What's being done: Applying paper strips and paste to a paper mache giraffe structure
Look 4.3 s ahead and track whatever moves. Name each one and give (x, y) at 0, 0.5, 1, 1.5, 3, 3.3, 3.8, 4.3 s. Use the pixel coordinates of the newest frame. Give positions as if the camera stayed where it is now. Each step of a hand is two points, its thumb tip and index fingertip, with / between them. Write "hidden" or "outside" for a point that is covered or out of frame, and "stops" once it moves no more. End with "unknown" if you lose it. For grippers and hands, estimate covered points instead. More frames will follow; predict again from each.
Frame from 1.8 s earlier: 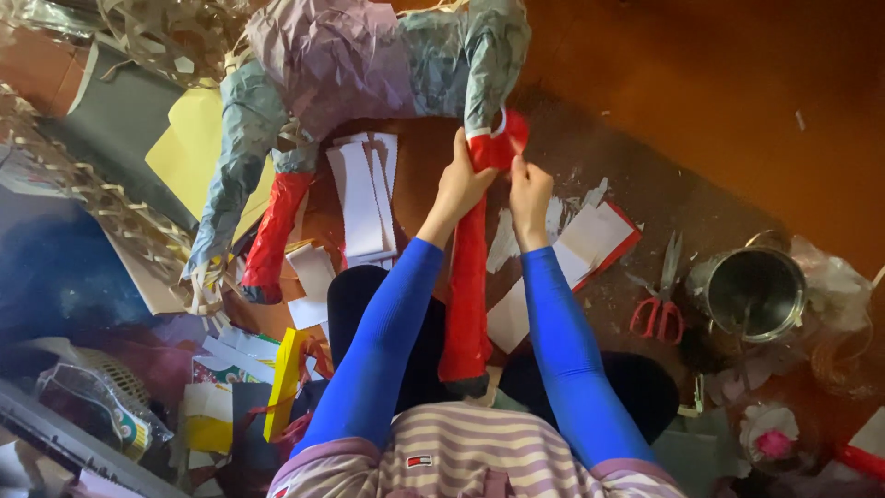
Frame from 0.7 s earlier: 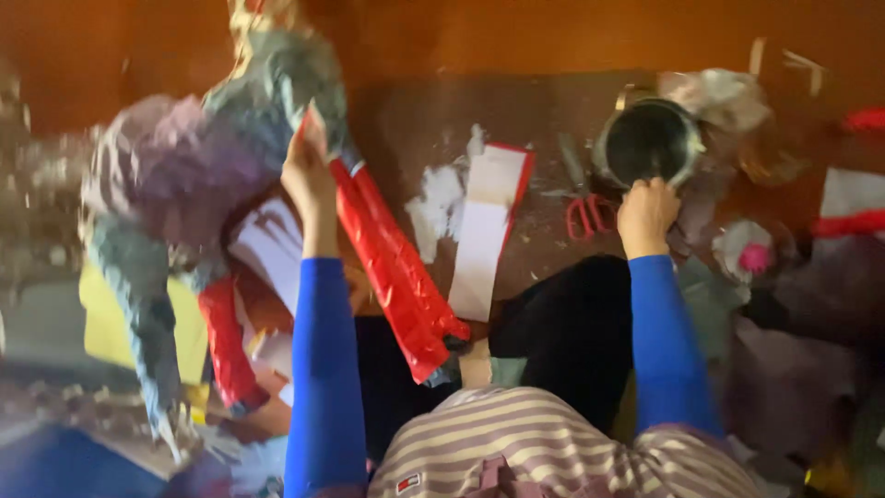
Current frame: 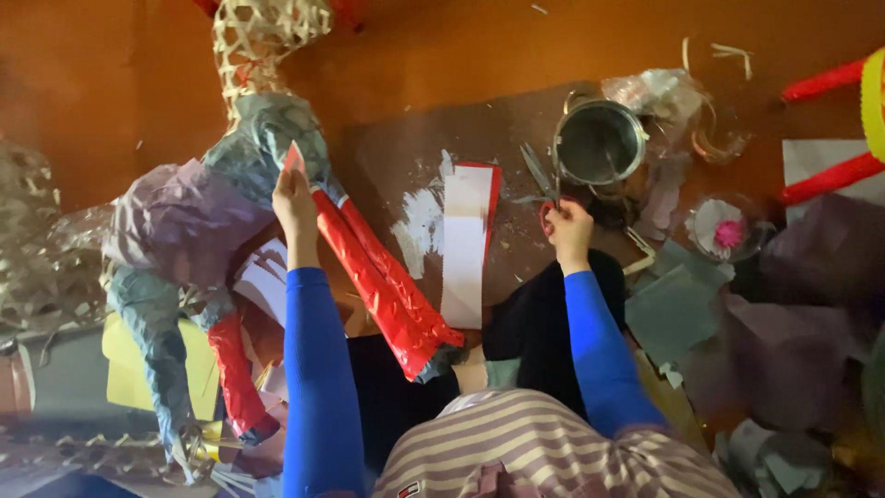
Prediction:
paper mache giraffe structure: (214, 201) (225, 199) (226, 197) (219, 193) (234, 184) (223, 186) (223, 174) (217, 193)
red paper strip with white back: (293, 162) (299, 181) (295, 183) (289, 165) (320, 169) (314, 180) (301, 169) (293, 176)
thin paste brush: (557, 191) (446, 193) (317, 190) (571, 156) (624, 148) stops
left hand: (292, 172)/(294, 171) (307, 196)/(283, 163) (302, 200)/(275, 164) (300, 182)/(277, 149) (342, 173)/(310, 178) (321, 196)/(289, 210) (227, 430)/(231, 412) outside/(123, 494)
right hand: (549, 210)/(552, 204) (457, 198)/(448, 191) (357, 199)/(345, 196) (559, 152)/(559, 149) (301, 174)/(321, 173) (286, 175)/(295, 176) (330, 194)/(329, 212) (368, 279)/(360, 249)

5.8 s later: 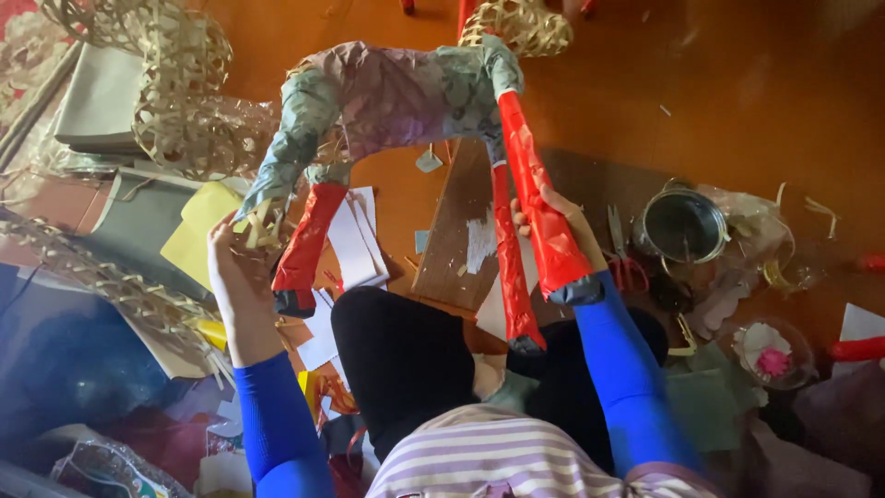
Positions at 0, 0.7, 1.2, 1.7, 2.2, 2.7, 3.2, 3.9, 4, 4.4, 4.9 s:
paper mache giraffe structure: (412, 94) (485, 74) (483, 80) (472, 129) (483, 128) stops
red paper strip with white back: (509, 105) (581, 72) (579, 69) hidden hidden hidden hidden (577, 97) stops
dark paper sheet: hidden hidden hidden hidden hidden (789, 424) (789, 424) (798, 422) (800, 422) (801, 427) (807, 433)
left hand: (223, 227)/(233, 217) (339, 192)/(338, 184) (393, 222)/(384, 211) (421, 256)/(408, 236) (379, 276)/(378, 271) (496, 368)/(494, 362) (490, 361)/(491, 357) stops
right hand: (540, 192)/(524, 186) (710, 197)/(651, 170) (675, 213)/(682, 187) (664, 252)/(703, 224) (727, 343)/(733, 344) (656, 405)/(658, 409) (712, 376)/(708, 383) (763, 424)/(787, 433) (767, 424)/(789, 428) (778, 417)/(779, 421) (782, 437)/(778, 438)

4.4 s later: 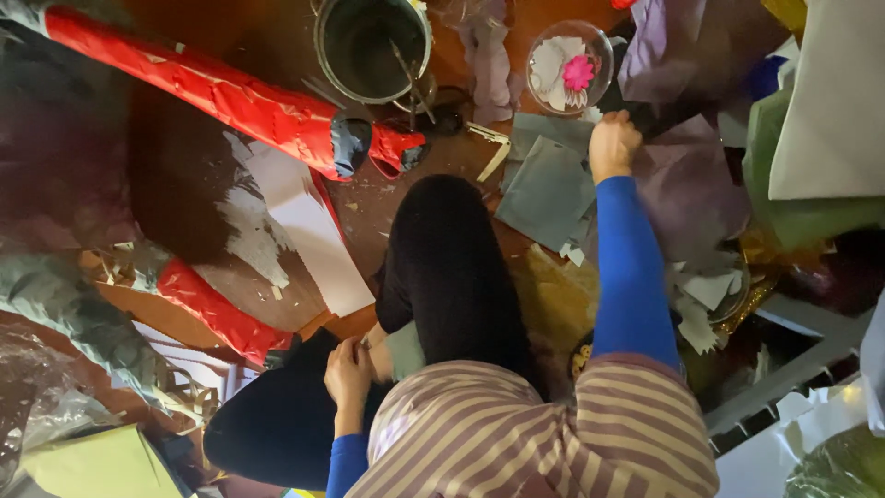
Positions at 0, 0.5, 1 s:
dark paper sheet: (629, 111) (638, 110) (651, 136)
right hand: (608, 118)/(612, 119) (623, 131)/(622, 134) (619, 165)/(645, 161)

